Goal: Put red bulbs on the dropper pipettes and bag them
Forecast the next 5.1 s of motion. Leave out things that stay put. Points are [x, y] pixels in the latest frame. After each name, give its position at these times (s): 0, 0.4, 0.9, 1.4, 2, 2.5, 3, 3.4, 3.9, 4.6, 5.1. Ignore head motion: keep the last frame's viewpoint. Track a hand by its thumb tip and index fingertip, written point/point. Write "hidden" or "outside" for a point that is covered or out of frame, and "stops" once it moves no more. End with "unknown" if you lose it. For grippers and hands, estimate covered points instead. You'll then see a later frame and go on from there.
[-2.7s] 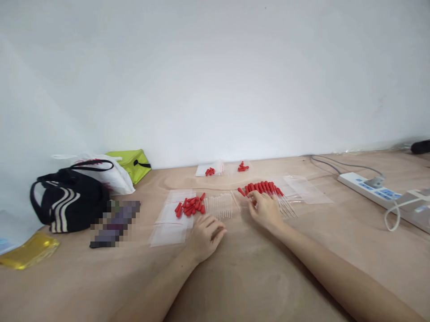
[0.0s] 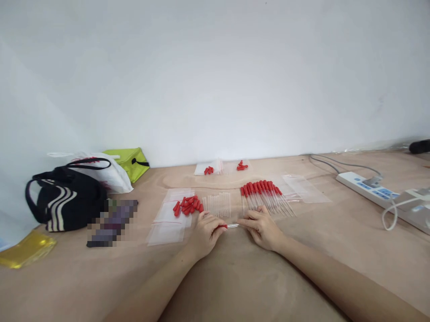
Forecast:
red rubber bulb: [223, 226] [224, 231] [222, 232] [223, 232] [235, 192] [239, 190] stops
clear glass pipette: [237, 225] [238, 226] [237, 230] [235, 230] [244, 201] hidden hidden hidden [241, 204] stops
red rubber bulb: hidden hidden hidden hidden hidden hidden hidden [181, 205] [225, 229] [224, 223] [226, 228]
clear glass pipette: hidden hidden hidden hidden hidden hidden [229, 204] [229, 203] [251, 216] [242, 223] [241, 227]
left hand: [225, 225]/[226, 230] [226, 230]/[228, 234] [227, 232]/[227, 235] [227, 232]/[227, 236] [217, 218]/[215, 205] [217, 218]/[215, 209] [192, 203]/[187, 202] [186, 199]/[184, 200] [222, 232]/[224, 232] [225, 225]/[228, 225] [229, 229]/[232, 232]
right hand: [248, 224]/[234, 223] [246, 225]/[236, 227] [242, 228]/[238, 233] [237, 227]/[236, 237] [243, 203]/[242, 202] [242, 200]/[242, 198] [230, 204]/[234, 207] [229, 203]/[232, 208] [255, 221]/[247, 217] [248, 225]/[242, 225] [246, 226]/[240, 229]

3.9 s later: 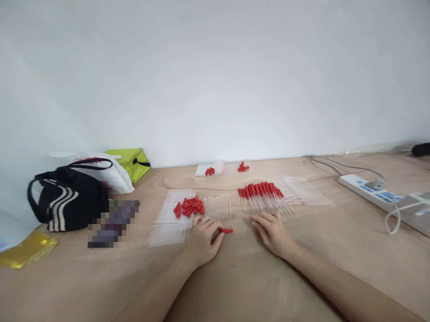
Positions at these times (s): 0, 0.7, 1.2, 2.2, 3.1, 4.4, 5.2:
red rubber bulb: [226, 231] [226, 225] [227, 230] [226, 230] [240, 192] stops
clear glass pipette: [253, 218] [243, 225] [243, 229] [240, 230] [241, 205] stops
clear glass pipette: hidden hidden hidden hidden hidden [251, 215] [242, 225]
left hand: [223, 233]/[225, 234] [227, 226]/[229, 227] [231, 231]/[233, 234] [230, 231]/[230, 230] [216, 220]/[216, 222] [225, 227]/[229, 224] [229, 225]/[230, 224]
right hand: [257, 223]/[248, 219] [250, 226]/[244, 227] [247, 227]/[242, 231] [242, 233]/[240, 234] [246, 200]/[246, 202] [258, 222]/[248, 218] [248, 230]/[240, 230]

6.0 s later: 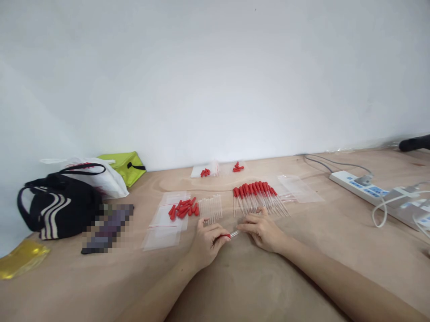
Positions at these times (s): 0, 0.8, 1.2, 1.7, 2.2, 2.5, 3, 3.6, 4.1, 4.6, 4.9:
red rubber bulb: [226, 236] [223, 232] [241, 192] [240, 190] hidden hidden hidden hidden hidden hidden hidden
clear glass pipette: [238, 232] [233, 231] [246, 204] hidden hidden hidden hidden hidden hidden hidden hidden
red rubber bulb: hidden hidden hidden hidden hidden hidden [186, 212] [222, 228] [223, 226] [224, 229] [226, 233]
clear glass pipette: hidden hidden hidden hidden hidden [220, 204] [228, 198] [244, 221] [240, 225] [239, 229] [239, 231]
left hand: [228, 235]/[229, 241] [224, 229]/[230, 232] [220, 230]/[223, 221] [222, 231]/[224, 231] [193, 209]/[191, 208] [195, 209]/[192, 210] [190, 210]/[190, 212] [220, 231]/[220, 230] [225, 226]/[225, 228] [227, 229]/[230, 230] [228, 231]/[230, 236]
right hand: [248, 228]/[235, 230] [237, 233]/[235, 236] [247, 202]/[246, 198] [243, 198]/[245, 196] [223, 204]/[226, 202] [222, 204]/[224, 201] [229, 203]/[228, 197] [251, 222]/[245, 222] [246, 227]/[241, 229] [244, 228]/[237, 230] [243, 228]/[236, 231]

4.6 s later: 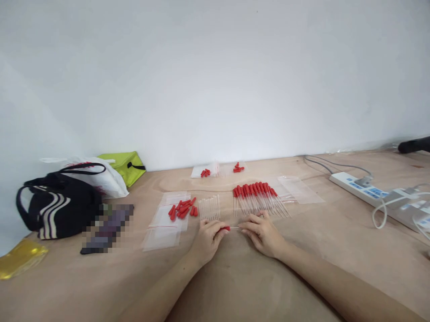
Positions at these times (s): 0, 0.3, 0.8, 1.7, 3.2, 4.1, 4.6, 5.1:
red rubber bulb: [224, 229] [226, 234] [224, 235] [242, 191] hidden hidden hidden hidden
clear glass pipette: [239, 229] [240, 231] [237, 233] [248, 202] hidden hidden hidden hidden
red rubber bulb: [194, 212] hidden hidden [195, 212] [219, 230] [223, 229] [224, 233] [224, 236]
clear glass pipette: hidden hidden hidden hidden [243, 214] [238, 229] [237, 232] [236, 234]
left hand: [227, 229]/[230, 230] [228, 232]/[231, 237] [229, 234]/[230, 238] [199, 212]/[198, 209] [222, 231]/[224, 227] [225, 228]/[227, 232] [228, 233]/[228, 237] [229, 236]/[230, 238]
right hand: [245, 229]/[238, 230] [243, 228]/[236, 231] [241, 231]/[237, 236] [248, 199]/[247, 197] [243, 215]/[241, 218] [242, 231]/[234, 231] [243, 231]/[239, 234] [239, 231]/[237, 238]

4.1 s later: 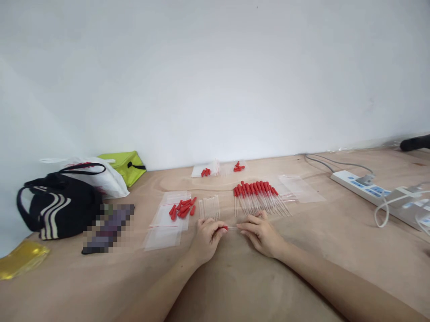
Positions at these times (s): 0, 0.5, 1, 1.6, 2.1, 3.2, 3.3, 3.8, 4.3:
red rubber bulb: [224, 228] [225, 233] [225, 235] [240, 189] hidden hidden hidden hidden hidden
clear glass pipette: [239, 228] [238, 232] [237, 234] [246, 200] hidden hidden hidden hidden hidden
red rubber bulb: hidden hidden hidden hidden hidden [220, 222] [222, 222] [222, 223] [225, 232]
clear glass pipette: hidden hidden hidden hidden [225, 206] [242, 219] [240, 220] [238, 219] [240, 228]
left hand: [225, 228]/[228, 231] [229, 232]/[229, 236] [230, 236]/[231, 238] [189, 210]/[189, 206] [193, 212]/[191, 214] [222, 223]/[225, 223] [224, 224]/[226, 223] [224, 224]/[227, 225] [228, 232]/[231, 235]
right hand: [243, 231]/[235, 230] [244, 230]/[239, 233] [240, 230]/[238, 238] [245, 195]/[245, 193] [227, 203]/[229, 206] [249, 223]/[239, 222] [246, 223]/[237, 222] [244, 223]/[235, 221] [244, 226]/[234, 229]

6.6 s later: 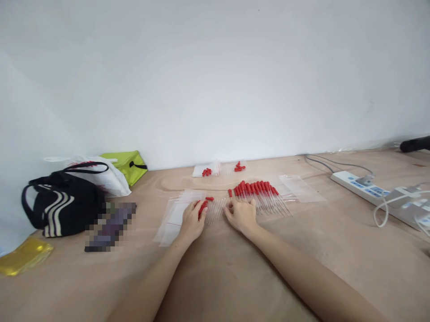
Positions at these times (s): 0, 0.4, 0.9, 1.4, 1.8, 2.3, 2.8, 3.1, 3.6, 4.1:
red rubber bulb: [210, 199] [210, 199] [209, 199] [211, 193] [214, 217] [218, 220] [219, 226] [222, 229] [222, 232] [223, 234]
clear glass pipette: [225, 208] [226, 207] [233, 204] [247, 212] [242, 215] [235, 219] [234, 226] [236, 226] [235, 230] [233, 232]
left hand: [205, 208]/[207, 201] [200, 208]/[200, 203] [206, 199]/[210, 199] [209, 197]/[213, 194] [215, 219]/[215, 222] [220, 221]/[219, 216] [223, 226]/[225, 228] [224, 227]/[226, 233] [227, 231]/[227, 235] [233, 233]/[228, 235]
right hand: [226, 207]/[230, 210] [230, 208]/[233, 210] [243, 208]/[243, 210] [258, 217]/[249, 209] [250, 218]/[245, 220] [242, 222]/[239, 225] [242, 223]/[237, 229] [243, 223]/[236, 226] [241, 227]/[240, 233] [233, 231]/[235, 238]

